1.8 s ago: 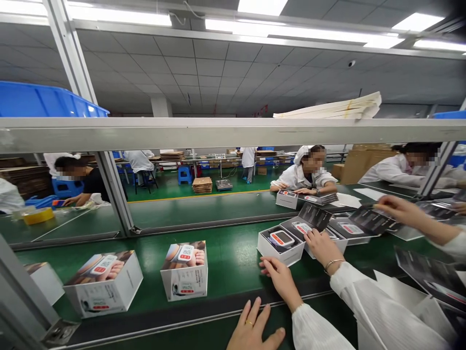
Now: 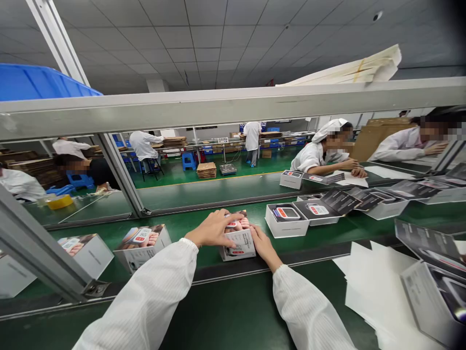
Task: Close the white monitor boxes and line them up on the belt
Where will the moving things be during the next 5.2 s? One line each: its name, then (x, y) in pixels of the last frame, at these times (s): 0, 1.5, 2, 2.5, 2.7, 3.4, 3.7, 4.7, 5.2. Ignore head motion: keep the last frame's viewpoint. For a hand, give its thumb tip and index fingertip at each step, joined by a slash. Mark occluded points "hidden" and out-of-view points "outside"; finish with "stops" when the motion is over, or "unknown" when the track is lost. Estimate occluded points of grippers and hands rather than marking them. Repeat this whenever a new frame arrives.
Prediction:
white monitor box: (238, 238) (91, 256) stops
white monitor box: (286, 220) (244, 219) (237, 226) (246, 234) (228, 238) (197, 243) stops
white monitor box: (317, 211) (317, 211) (317, 211) (317, 211) (317, 211) (260, 215) (251, 218) (226, 239) (198, 242)
white monitor box: (384, 204) (384, 204) (384, 204) (384, 204) (384, 204) (384, 204) (384, 204) (302, 214) (282, 216)
left hand: (233, 247)/(243, 217) (230, 236)/(227, 217) (230, 229)/(225, 218) (239, 257)/(248, 206) (233, 246)/(236, 207) (229, 226)/(224, 197) (239, 234)/(235, 210) (224, 247)/(229, 218) (258, 222)/(260, 200)
right hand: (250, 228)/(245, 226) (249, 229)/(256, 214) (243, 234)/(245, 218) (246, 228)/(243, 222) (273, 218)/(272, 223) (261, 217)/(261, 207) (251, 223)/(250, 214) unknown

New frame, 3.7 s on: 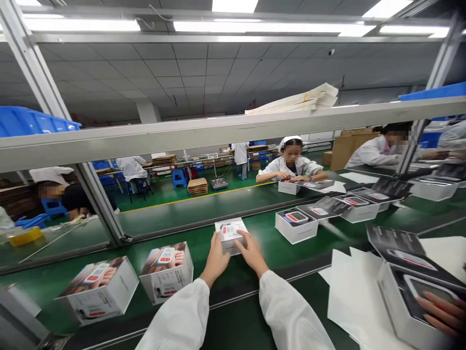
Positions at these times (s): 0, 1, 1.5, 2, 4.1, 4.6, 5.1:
white monitor box: (232, 235) (210, 261) (182, 266) stops
white monitor box: (296, 225) (271, 229) (261, 231) (260, 238) hidden (169, 260) (169, 260)
left hand: (228, 252)/(223, 226) (210, 269)/(215, 236) (244, 238)/(244, 215) (248, 260)/(251, 230) unknown

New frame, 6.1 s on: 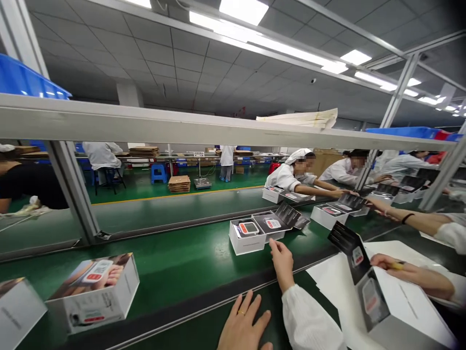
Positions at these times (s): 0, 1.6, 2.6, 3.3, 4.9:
white monitor box: (247, 234) (205, 256) (58, 299) stops
white monitor box: (397, 311) (397, 311) (397, 311) (321, 323) hidden
left hand: outside/(272, 314) (208, 269)/(214, 227) (198, 275)/(201, 236) outside/(349, 327) outside

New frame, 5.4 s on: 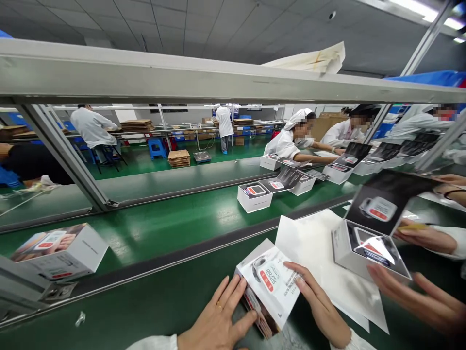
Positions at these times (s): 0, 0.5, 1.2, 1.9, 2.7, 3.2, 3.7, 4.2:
white monitor box: (268, 287) (191, 241) (146, 229) (58, 240) stops
white monitor box: (254, 196) (254, 196) (235, 202) (217, 207) (146, 233) (146, 233) outside outside
white monitor box: (370, 251) (370, 251) (370, 251) (370, 251) (246, 203) (177, 221) (73, 240) (73, 240)
white monitor box: (300, 183) (300, 183) (300, 183) (300, 183) (300, 183) (300, 183) (247, 190) (239, 197)
left hand: (250, 344)/(261, 310) (199, 266)/(217, 226) (147, 245)/(161, 213) (209, 228)/(215, 202) (156, 243)/(168, 208) (153, 242)/(164, 208) (169, 226)/(170, 194) (212, 211)/(208, 191)
right hand: (297, 278)/(285, 265) (239, 221)/(230, 225) unknown

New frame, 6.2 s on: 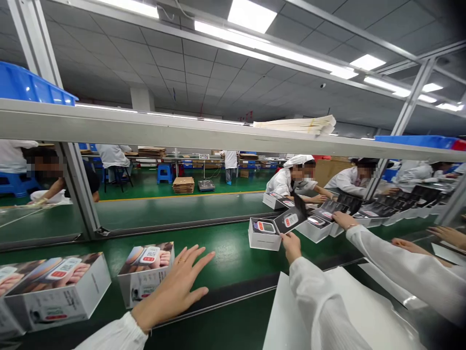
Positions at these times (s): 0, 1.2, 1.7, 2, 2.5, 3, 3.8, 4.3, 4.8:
white monitor box: (265, 233) (221, 274) (171, 275) (163, 275) (137, 279) stops
left hand: (203, 286)/(214, 254) (223, 300)/(229, 237) (196, 270)/(200, 232) (183, 275)/(191, 234) (215, 304)/(219, 264) (232, 334)/(234, 287) outside/(278, 346) outside (245, 349)/(251, 306)
right hand: (279, 231)/(279, 235) (233, 250)/(227, 254) (227, 263)/(222, 265) (229, 273)/(224, 276) (225, 275)/(221, 282) (230, 295)/(224, 278) (289, 333)/(287, 305) (298, 332)/(294, 303) unknown

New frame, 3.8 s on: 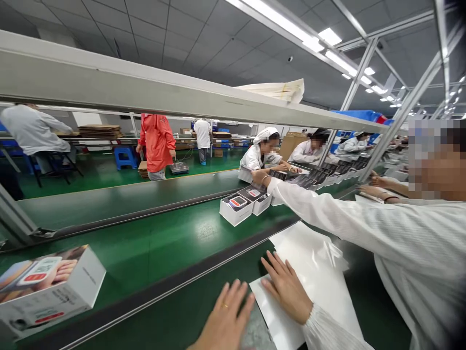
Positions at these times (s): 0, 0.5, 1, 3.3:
white monitor box: (236, 208) (236, 208) hidden (97, 272)
white monitor box: (257, 199) (257, 199) (257, 199) (202, 216)
left hand: (251, 339)/(253, 292) (262, 345)/(265, 307) (226, 303)/(230, 269) (133, 256)/(143, 219)

